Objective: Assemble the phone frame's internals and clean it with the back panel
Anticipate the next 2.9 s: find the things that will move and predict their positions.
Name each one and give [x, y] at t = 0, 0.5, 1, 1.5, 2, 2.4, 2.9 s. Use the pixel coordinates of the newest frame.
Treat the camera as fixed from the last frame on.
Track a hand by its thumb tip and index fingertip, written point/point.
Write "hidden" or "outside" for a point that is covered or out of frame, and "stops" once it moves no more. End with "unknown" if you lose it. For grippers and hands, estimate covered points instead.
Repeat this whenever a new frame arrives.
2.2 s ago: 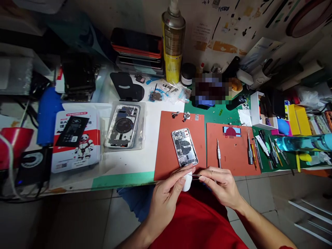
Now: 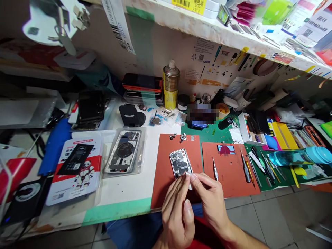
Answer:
white phone housing with exposed internals: [181, 163] [181, 163] [184, 165] [187, 167] [184, 172] [181, 178] [174, 182]
small white cleaning wipe: [189, 181] [221, 106] [209, 101] [210, 101] [210, 98] [211, 97] [210, 116]
left hand: [185, 202]/[189, 180] [183, 178]/[169, 169] [189, 171]/[173, 158] [182, 163]/[178, 162] [180, 164]/[174, 159] [168, 170]/[177, 163] [164, 172]/[183, 170]
right hand: [190, 177]/[184, 178] [224, 107]/[222, 109] [212, 99]/[211, 100] [211, 99]/[212, 100] [213, 97]/[214, 97] [215, 97]/[215, 97] [212, 117]/[212, 119]

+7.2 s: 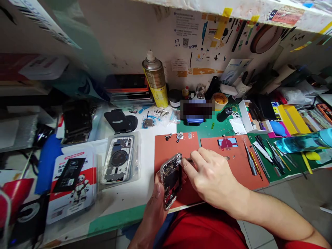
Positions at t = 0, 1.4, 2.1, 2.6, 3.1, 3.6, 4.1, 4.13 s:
small white cleaning wipe: [181, 161] [197, 174] [191, 173] [180, 164] [181, 164] [181, 163] [200, 179] [200, 180]
right hand: [190, 164]/[188, 167] [196, 171]/[193, 178] [191, 171]/[187, 178] [186, 165]/[184, 166] [186, 163]/[185, 167] [187, 163]/[189, 168] [200, 178]/[196, 183] [200, 179]/[196, 184]

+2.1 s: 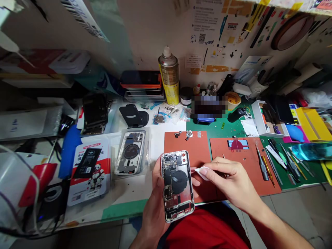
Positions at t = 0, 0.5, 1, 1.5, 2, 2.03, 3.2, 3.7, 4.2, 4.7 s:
white phone housing with exposed internals: [177, 185] [180, 184] [181, 183] [181, 182] [179, 188] [179, 187] [191, 178] [194, 183] stops
small white cleaning wipe: [202, 172] [191, 162] [192, 162] [191, 161] [212, 179] [212, 180] [217, 200] [212, 199] stops
left hand: [163, 173]/[164, 158] [169, 177]/[169, 162] [172, 180]/[174, 162] [172, 177]/[171, 163] [166, 168]/[191, 172] [166, 168]/[191, 172] [190, 184]/[188, 165] [191, 192]/[191, 170] [191, 191]/[197, 170] [191, 194]/[198, 175]
right hand: [202, 170]/[198, 177] [198, 164]/[194, 164] [197, 162]/[195, 166] [198, 161]/[199, 167] [213, 178]/[208, 182] [213, 179]/[207, 183] [215, 199]/[212, 201] [211, 200]/[207, 199] stops

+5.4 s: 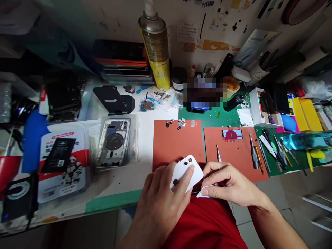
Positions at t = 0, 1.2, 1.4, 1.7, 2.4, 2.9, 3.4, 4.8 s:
white phone housing with exposed internals: [185, 178] [182, 175] [176, 170] [168, 165] [159, 168] [164, 168] [174, 164] [166, 162]
small white cleaning wipe: [203, 194] [205, 190] [204, 171] [185, 174] [172, 167] [184, 169] [191, 172] [181, 174]
metal tweezers: hidden hidden hidden hidden [188, 167] [195, 171] [207, 165] [195, 172]
left hand: [182, 183]/[193, 166] [177, 185]/[181, 164] unknown
right hand: [202, 196]/[197, 192] [203, 189]/[200, 188] [203, 169]/[201, 173] [191, 179]/[181, 173] [199, 174]/[187, 167] [201, 173]/[193, 175] [209, 170]/[206, 170] [197, 174]/[191, 177]

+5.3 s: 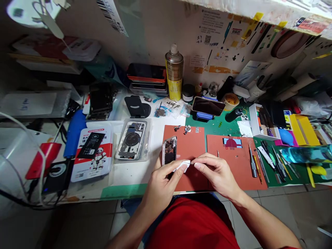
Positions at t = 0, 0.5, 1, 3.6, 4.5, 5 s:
white phone housing with exposed internals: [169, 156] [167, 156] [164, 157] [166, 166] [167, 169] [167, 170]
small white cleaning wipe: [183, 165] [184, 164] [185, 162] [219, 90] [180, 155] [177, 154]
left hand: [185, 166]/[190, 162] [182, 166]/[189, 160] [180, 168]/[188, 158] [158, 157]/[152, 153] [156, 166]/[167, 156] [159, 170]/[162, 161]
right hand: [194, 165]/[189, 165] [192, 169]/[188, 163] [198, 171]/[189, 159] [219, 87]/[218, 89] [183, 152]/[177, 155] [180, 150]/[175, 157]

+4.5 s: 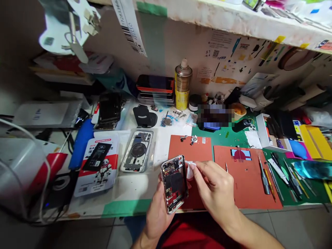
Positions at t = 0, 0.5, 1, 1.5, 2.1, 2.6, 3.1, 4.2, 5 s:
white phone housing with exposed internals: [175, 183] [174, 184] [171, 183] [170, 181] [171, 180] [171, 179] hidden [167, 174] [165, 189]
small white cleaning wipe: [190, 170] [187, 169] [187, 166] [188, 166] [188, 163] [188, 163] [185, 155] [183, 152] [218, 210]
left hand: [163, 180]/[174, 168] [166, 185]/[169, 173] [164, 179]/[170, 175] [157, 181]/[162, 166] [157, 178]/[162, 167] [159, 178]/[164, 165] unknown
right hand: [194, 167]/[186, 170] [190, 164]/[184, 172] [191, 162]/[185, 166] [191, 160]/[188, 169] [193, 160]/[187, 164] [192, 160]/[187, 163] [192, 159]/[192, 168] [192, 155]/[191, 160] [220, 206]/[218, 217]

